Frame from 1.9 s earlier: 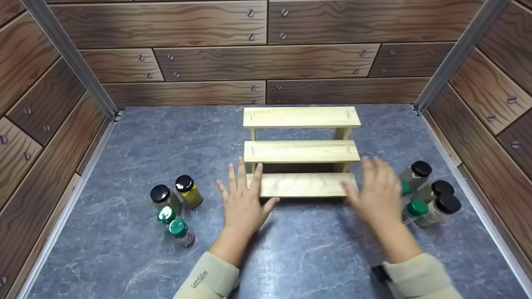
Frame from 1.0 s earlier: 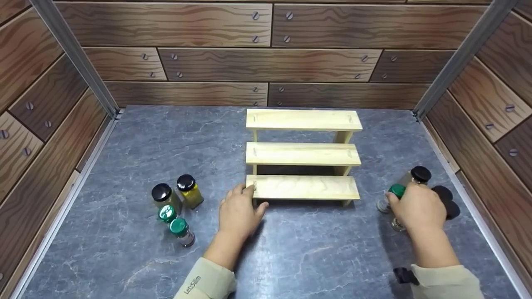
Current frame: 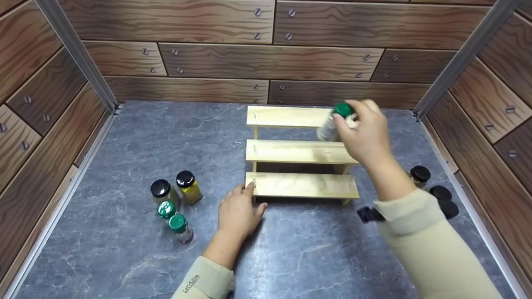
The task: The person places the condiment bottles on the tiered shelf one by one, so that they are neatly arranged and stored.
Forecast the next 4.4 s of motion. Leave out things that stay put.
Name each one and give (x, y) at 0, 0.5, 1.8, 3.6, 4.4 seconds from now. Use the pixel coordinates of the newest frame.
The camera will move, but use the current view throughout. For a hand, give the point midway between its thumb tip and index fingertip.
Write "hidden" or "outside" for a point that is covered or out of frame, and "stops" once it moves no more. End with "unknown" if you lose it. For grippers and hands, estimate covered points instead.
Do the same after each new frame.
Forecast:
green-capped spice bottle with blue-white label: (332, 122) (303, 111) (273, 101) stops
green-capped spice bottle with dark-patterned label: hidden hidden hidden (404, 216) (359, 151)
right hand: (346, 114) (314, 101) (286, 90) (411, 208) (365, 145)

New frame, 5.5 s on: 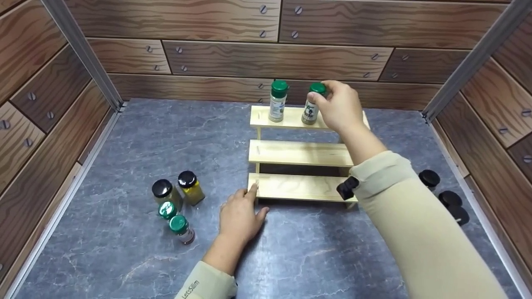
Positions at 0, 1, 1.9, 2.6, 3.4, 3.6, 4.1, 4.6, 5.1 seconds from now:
tall black-capped bottle with beige label: (458, 216) (458, 216) (441, 223) (396, 152) (357, 105) (355, 102) stops
right hand: (321, 94) (385, 147) (452, 214) (405, 145) (367, 91) (365, 89) (359, 89) (372, 93) (445, 145)

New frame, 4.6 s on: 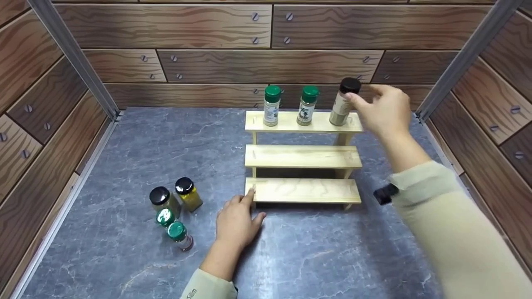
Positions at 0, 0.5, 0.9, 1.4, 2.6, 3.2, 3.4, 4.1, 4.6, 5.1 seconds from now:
black-capped jar of olive-green spice: (435, 206) (435, 206) (435, 206) (434, 209) (363, 155) (334, 149) (332, 149) stops
right hand: (364, 95) (437, 144) (446, 188) (447, 200) (374, 146) (352, 140) (351, 139) (350, 141) (359, 137) (425, 166)

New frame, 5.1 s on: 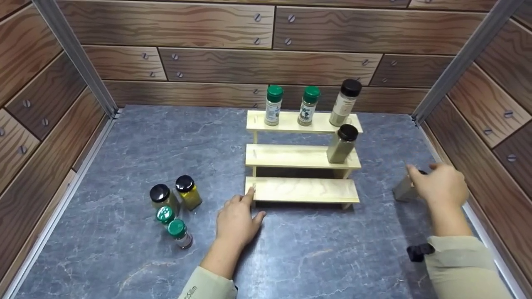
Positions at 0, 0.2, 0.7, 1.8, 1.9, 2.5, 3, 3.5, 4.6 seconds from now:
black-capped jar of gray spice: (406, 189) (410, 189) (407, 188) (351, 174) (339, 168) (306, 145) stops
right hand: (421, 168) (422, 176) (420, 185) (365, 168) (354, 163) (320, 141) (319, 141) (317, 140) (329, 150)

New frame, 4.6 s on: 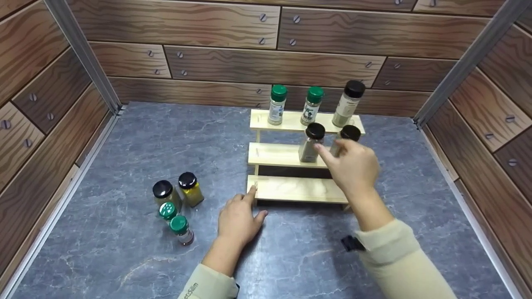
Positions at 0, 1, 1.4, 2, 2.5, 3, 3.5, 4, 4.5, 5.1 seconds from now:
black-capped jar of yellow spice: (191, 189) (191, 189) (191, 189) (195, 182) (213, 183) (238, 163) (263, 142) (272, 135) stops
left hand: (269, 201) (205, 180) (202, 181) (207, 180) (225, 180) (249, 162) (274, 141) (283, 135) stops
right hand: (332, 150) (374, 204) (363, 203) (359, 206) stops

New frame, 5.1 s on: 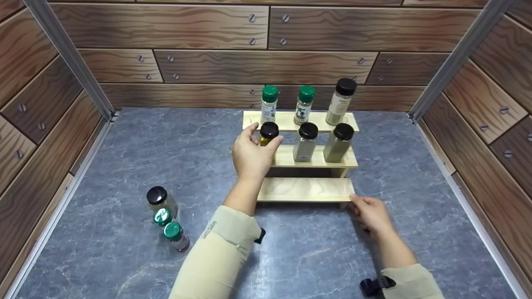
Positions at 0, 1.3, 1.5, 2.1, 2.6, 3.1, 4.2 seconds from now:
black-capped jar of brown spice: (162, 201) (162, 201) (162, 199) (164, 195) (191, 172) (252, 176) (265, 178)
left hand: (277, 134) (163, 190) (168, 196) (171, 189) (200, 167) (261, 172) (277, 175)

